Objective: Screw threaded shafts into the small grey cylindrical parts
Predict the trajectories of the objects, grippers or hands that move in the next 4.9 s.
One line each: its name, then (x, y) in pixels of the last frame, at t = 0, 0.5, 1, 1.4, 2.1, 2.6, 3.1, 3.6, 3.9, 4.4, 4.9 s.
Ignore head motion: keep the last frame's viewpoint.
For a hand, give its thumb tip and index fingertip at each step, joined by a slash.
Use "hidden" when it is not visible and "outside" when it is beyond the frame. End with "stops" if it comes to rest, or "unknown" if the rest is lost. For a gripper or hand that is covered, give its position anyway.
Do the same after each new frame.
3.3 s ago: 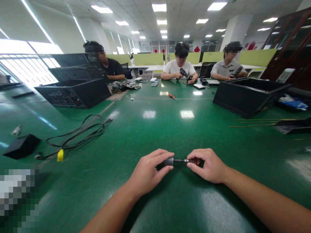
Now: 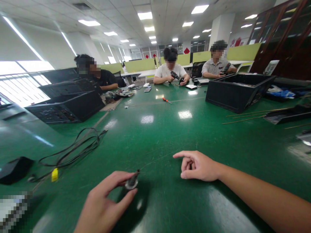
grey cylindrical part with threaded shaft: (132, 182) (169, 174) (172, 178) (173, 178) (173, 178) (172, 178) (172, 177) stops
left hand: (143, 187)/(143, 177) (166, 179)/(170, 170) (170, 182)/(173, 174) (171, 183)/(174, 174) (171, 183)/(174, 174) (171, 184)/(174, 175) (170, 183)/(173, 174) (170, 182)/(172, 174) stops
right hand: (181, 179)/(173, 160) (180, 186)/(174, 168) (179, 186)/(174, 174) (178, 181)/(176, 179) (179, 181)/(177, 178) (180, 181)/(178, 178) (180, 180)/(178, 178) (180, 179)/(179, 177) stops

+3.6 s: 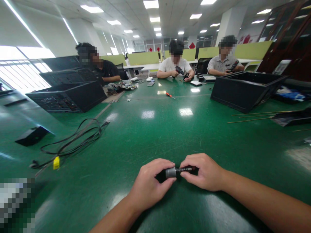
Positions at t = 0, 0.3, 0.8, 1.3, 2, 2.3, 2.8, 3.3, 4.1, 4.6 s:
grey cylindrical part with threaded shaft: (174, 172) (174, 171) (174, 171) (174, 171) (173, 171) (174, 170) (173, 169) (173, 168) (171, 167) (170, 167)

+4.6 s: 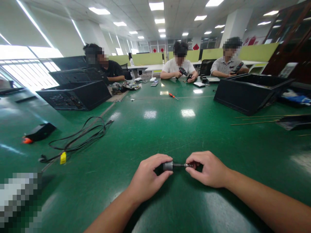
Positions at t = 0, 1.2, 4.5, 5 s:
right hand: (188, 170)/(187, 169) (189, 169)/(188, 169) (187, 182)/(181, 177) (187, 183)/(180, 178)

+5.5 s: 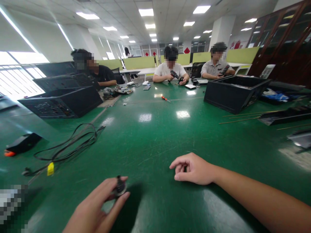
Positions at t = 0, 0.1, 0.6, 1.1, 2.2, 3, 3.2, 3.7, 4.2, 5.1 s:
grey cylindrical part with threaded shaft: (120, 186) (152, 173) (167, 165) (170, 171) stops
left hand: (127, 195)/(128, 183) (152, 181)/(156, 172) (165, 172)/(171, 163) (170, 176)/(173, 168) (169, 176)/(171, 166) stops
right hand: (175, 181)/(170, 171) (175, 181)/(171, 167) (175, 178)/(171, 164) (176, 178)/(173, 170) (177, 173)/(174, 171) (177, 173)/(175, 171) (178, 173)/(175, 171) stops

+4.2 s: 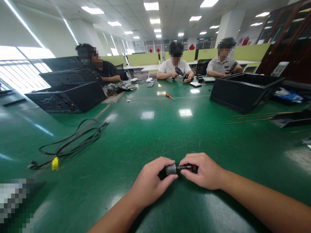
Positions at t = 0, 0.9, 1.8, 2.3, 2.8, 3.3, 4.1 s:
left hand: (174, 176)/(176, 166) (174, 176)/(175, 166) (173, 175)/(174, 165) (173, 174)/(173, 163) stops

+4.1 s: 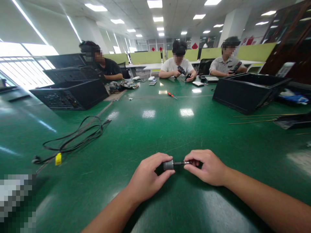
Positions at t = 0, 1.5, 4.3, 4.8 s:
right hand: (186, 168)/(185, 166) (187, 167)/(186, 165) (184, 179)/(178, 170) (185, 181)/(178, 170)

